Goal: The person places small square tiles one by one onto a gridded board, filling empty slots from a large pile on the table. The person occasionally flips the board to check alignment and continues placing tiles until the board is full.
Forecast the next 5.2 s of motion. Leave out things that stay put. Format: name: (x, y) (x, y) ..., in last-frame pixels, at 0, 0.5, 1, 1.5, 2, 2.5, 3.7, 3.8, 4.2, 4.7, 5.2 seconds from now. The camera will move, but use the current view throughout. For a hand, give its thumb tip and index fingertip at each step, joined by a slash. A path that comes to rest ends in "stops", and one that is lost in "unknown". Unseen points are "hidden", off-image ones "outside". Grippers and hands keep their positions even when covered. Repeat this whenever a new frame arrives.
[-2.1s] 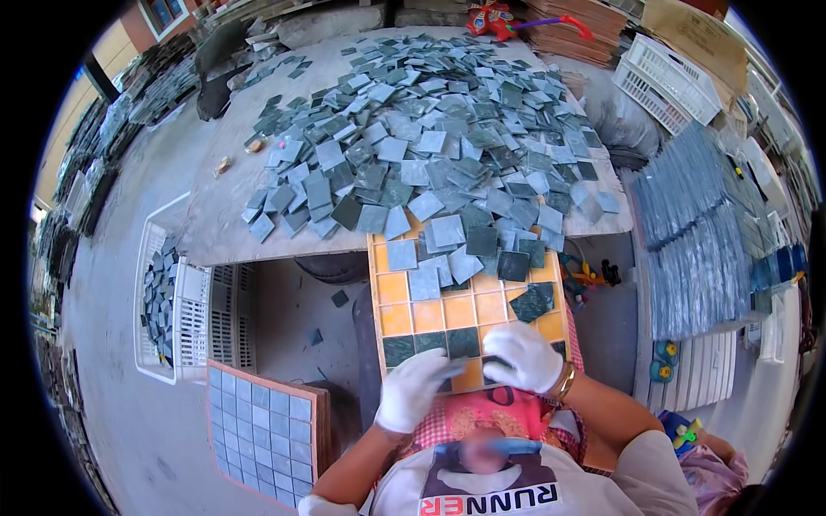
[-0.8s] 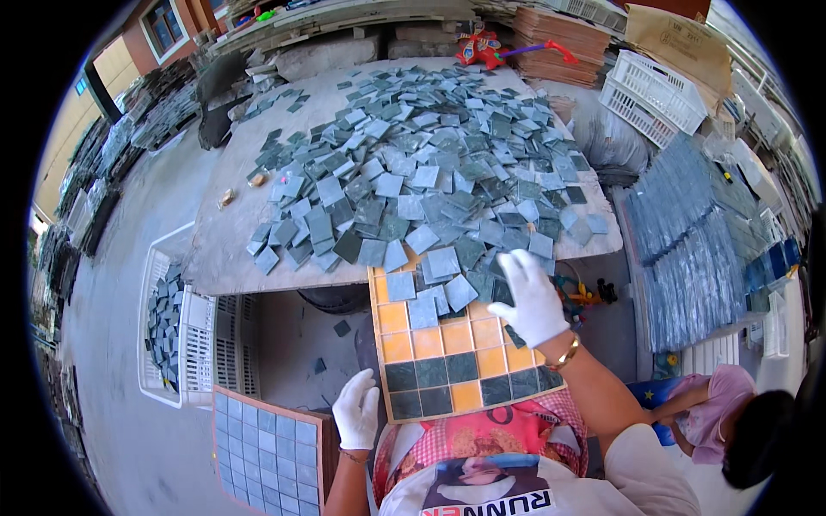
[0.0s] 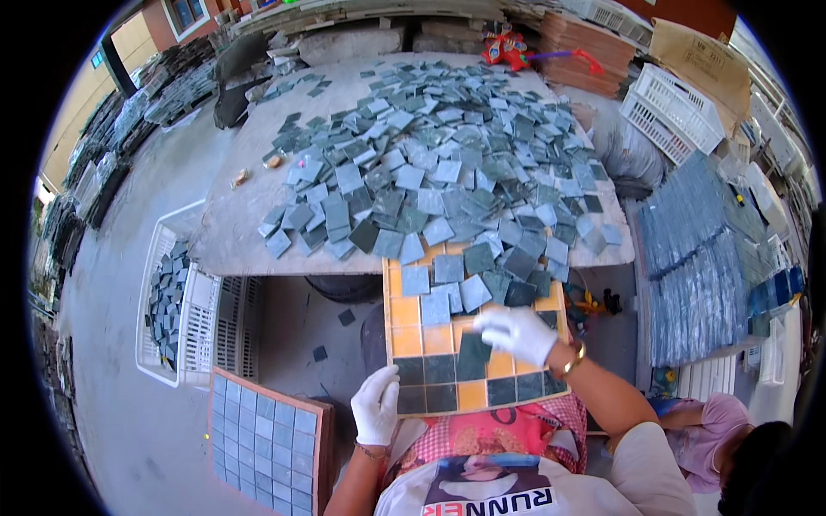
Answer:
dark square tile: (521, 294) (521, 294) (521, 294) (521, 294) (521, 294) (521, 294) (521, 294) (521, 294) (521, 294) (524, 300) (532, 318)
gray-green square tile: (472, 355) (465, 397) (473, 398) (473, 398) (473, 398) (473, 398) (473, 398) (473, 398) hidden hidden hidden
gray-green square tile: (474, 293) (474, 293) (474, 293) (472, 307) (461, 344) (495, 349) hidden hidden hidden hidden hidden
dark green square tile: hidden hidden hidden (508, 359) (518, 355) (528, 351) hidden hidden (524, 358) stops
green marbled square tile: (546, 321) (546, 321) (546, 321) (546, 321) (546, 321) (546, 321) (561, 351) (558, 350) (551, 353) stops
dark green square tile: hidden hidden hidden hidden hidden hidden hidden hidden hidden (552, 301) (542, 328)
left hand: (393, 383)/(393, 371) (454, 412)/(459, 385) (468, 352)/(470, 326) (471, 327)/(464, 288) (445, 340)/(451, 329) (481, 345)/(486, 332) (534, 350)/(538, 314) (531, 350)/(534, 317) (482, 353)/(482, 321) (508, 324)/(510, 291) (511, 345)/(508, 314)
right hand: (484, 337)/(476, 328) (476, 406)/(472, 390) (492, 301)/(499, 279) (511, 378)/(513, 349) (508, 364)/(508, 348) (526, 370)/(527, 340) (561, 353)/(561, 340) (558, 353)/(563, 339) (549, 359)/(558, 340) (554, 319)/(553, 289) (543, 346)/(547, 328)

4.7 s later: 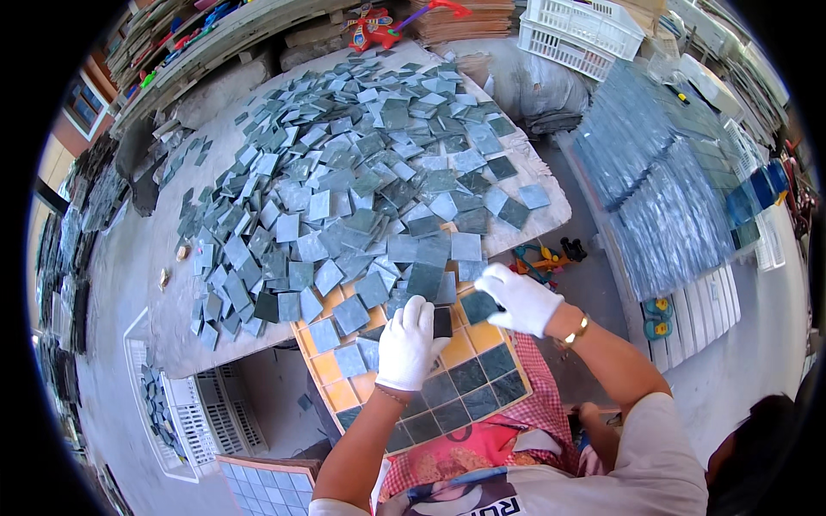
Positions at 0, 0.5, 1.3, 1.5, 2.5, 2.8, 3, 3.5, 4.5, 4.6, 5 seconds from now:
dark square tile: (440, 322) (450, 344) (425, 358) stops
dark green square tile: (479, 306) (477, 337) (482, 335) (482, 335) (482, 335) (482, 335) (482, 335) (482, 335) (482, 335) (482, 335) hidden
dark gray square tile: hidden hidden (430, 283) (407, 292) (373, 355) (386, 341) hidden hidden hidden hidden hidden
dark green square tile: hidden hidden hidden hidden (367, 219) (432, 259) (482, 302) (469, 310) (469, 303) stops
dark green square tile: hidden hidden hidden hidden hidden hidden hidden hidden (391, 180) (403, 184) (459, 338)
left hand: (443, 340)/(431, 307) (454, 361)/(437, 331) (438, 299)/(410, 262) (419, 311)/(391, 274) (364, 333)/(341, 308) (393, 356)/(375, 328) (438, 369)/(426, 337) (451, 376)/(443, 341) (327, 270)/(292, 255) (328, 267)/(305, 254) (320, 272)/(304, 255)
right hand: (493, 319)/(481, 287) (491, 349)/(489, 330) (457, 306)/(455, 271) (475, 285)/(467, 287) (362, 232)/(384, 212) (437, 277)/(425, 241) (491, 316)/(477, 287) (470, 337)/(457, 308) (388, 192)/(385, 173) (402, 191)/(395, 178) (477, 354)/(467, 335)

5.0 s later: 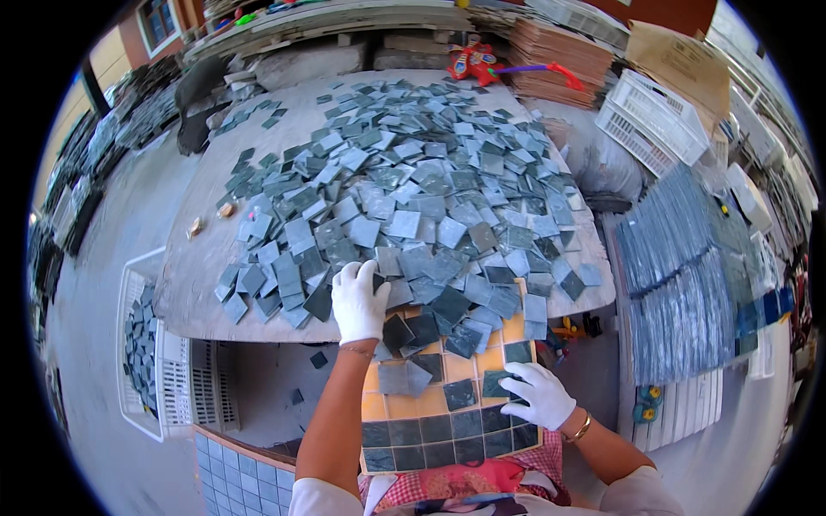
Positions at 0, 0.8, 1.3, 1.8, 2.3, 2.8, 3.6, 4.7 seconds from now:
dark square tile: (460, 393) (460, 393) (460, 375) (461, 365) stops
dark green square tile: (376, 281) (391, 418) (417, 435) (441, 414) (464, 393) stops
left hand: (383, 285)/(373, 264) (405, 432)/(384, 396) (426, 445)/(413, 413) (453, 441)/(448, 408) (460, 412)/(456, 382) (459, 409)/(464, 382) (416, 402)/(416, 371) (401, 395)/(376, 353)
right hand: (509, 401)/(508, 382) (463, 406)/(462, 381) (467, 387)/(468, 361) (484, 355)/(482, 345) (490, 348)/(490, 333) (481, 344)/(476, 313) (475, 402)/(473, 385) (436, 350)/(433, 318)

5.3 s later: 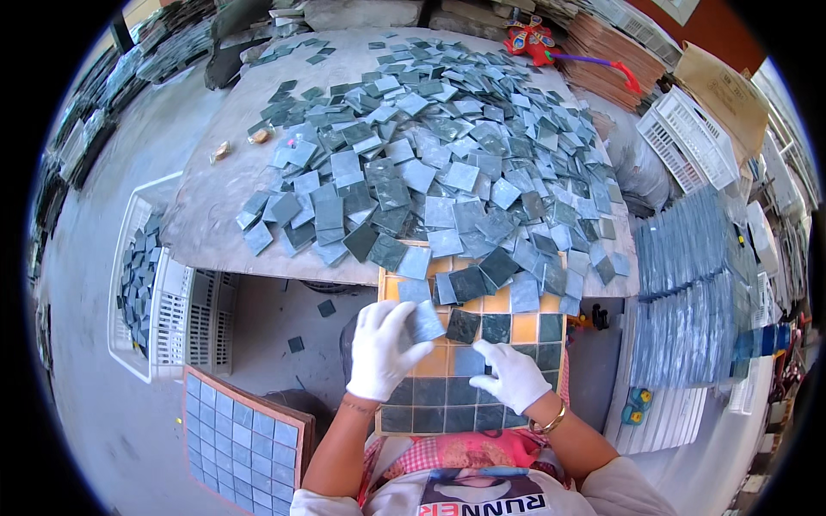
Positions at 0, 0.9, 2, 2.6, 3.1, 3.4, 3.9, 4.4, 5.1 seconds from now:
gray-green square tile: hidden (394, 375) (400, 359) stops
gray-green square tile: (425, 321) (410, 338) (433, 355) (431, 361) stops
gray-green square tile: (414, 292) (414, 292) (414, 292) (416, 295) (407, 321) (397, 329) (407, 328) hidden hidden
dark green square tile: hidden (388, 253) (388, 253) (388, 253) (388, 253) (388, 253) (388, 253) (388, 253) (406, 324)
left hand: (423, 344)/(411, 306) (380, 385)/(385, 361) (397, 379)/(399, 343) (388, 355)/(389, 320) (358, 373)/(356, 355) (375, 361)/(377, 339) (408, 346)/(403, 306) (349, 319)/(345, 311) (327, 345)/(320, 323)
right hand: (475, 378)/(479, 345) (463, 374)/(469, 366) (443, 358)/(440, 338) (429, 313)/(422, 283) (420, 310)/(413, 302) (411, 329)/(408, 316) (427, 300)/(425, 278) (419, 282)/(418, 237) (417, 339)/(411, 310)

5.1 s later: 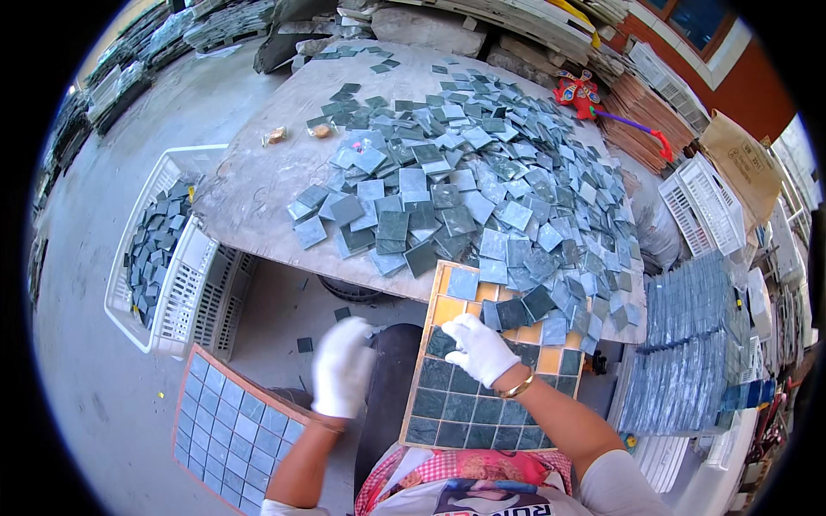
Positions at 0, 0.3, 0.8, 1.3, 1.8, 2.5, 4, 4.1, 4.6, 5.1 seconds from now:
gray-green square tile: (462, 284) (462, 284) (457, 292) (450, 306) hidden hidden (455, 309) stops
green marbled square tile: (498, 351) (498, 351) (498, 351) (498, 351) (498, 351) (498, 351) (470, 348) (471, 348) hidden hidden
left hand: (364, 350)/(364, 328) (457, 366)/(458, 324) (415, 378)/(392, 344) (423, 369)/(408, 339) (450, 325)/(457, 289) (486, 314)/(485, 288) (453, 369)/(462, 329) (456, 370)/(465, 336) (473, 378)/(484, 343) (468, 351)/(468, 327)
right hand: (449, 358)/(446, 330) (479, 311)/(478, 289) (462, 309)/(468, 277) (461, 295)/(454, 290) (506, 308)/(508, 292) (523, 325)/(527, 296) (482, 367)/(498, 340) (486, 364)/(500, 336) (552, 293)/(576, 266) (456, 233)/(458, 212)

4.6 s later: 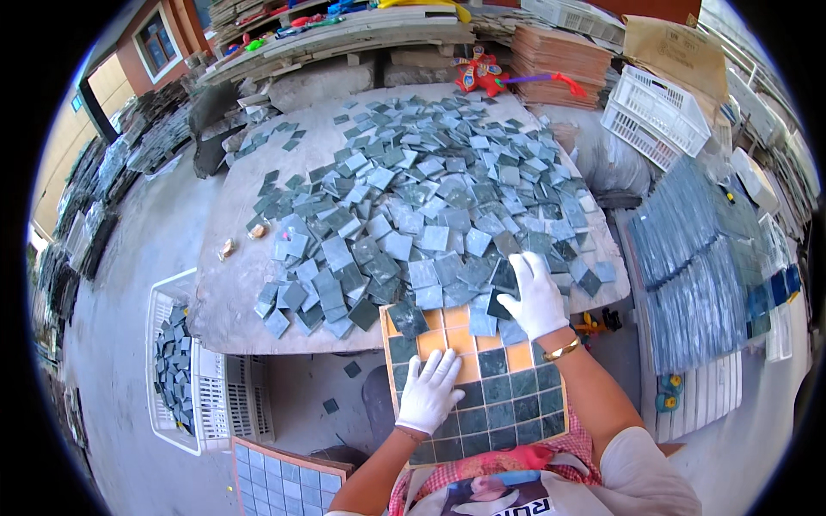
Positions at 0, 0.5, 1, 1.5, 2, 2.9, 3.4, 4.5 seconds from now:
dark square tile: (364, 313) (364, 313) (364, 314) (433, 354) (434, 344) hidden hidden hidden
dark green square tile: hidden hidden (454, 323) (459, 338) (450, 340) hidden hidden hidden
left hand: (460, 394)/(458, 360) (441, 374)/(431, 354) (355, 311)/(355, 305) (432, 358)/(424, 335) (426, 356)/(419, 332) (458, 357)/(453, 327) (463, 349)/(459, 323) (472, 390)/(464, 357)
right hand: (501, 294)/(512, 261) (399, 272)/(393, 254) (461, 338)/(455, 307) (466, 348)/(468, 330) (459, 352)/(457, 332) (494, 326)/(487, 297) (504, 276)/(496, 279) (498, 286)/(498, 281)

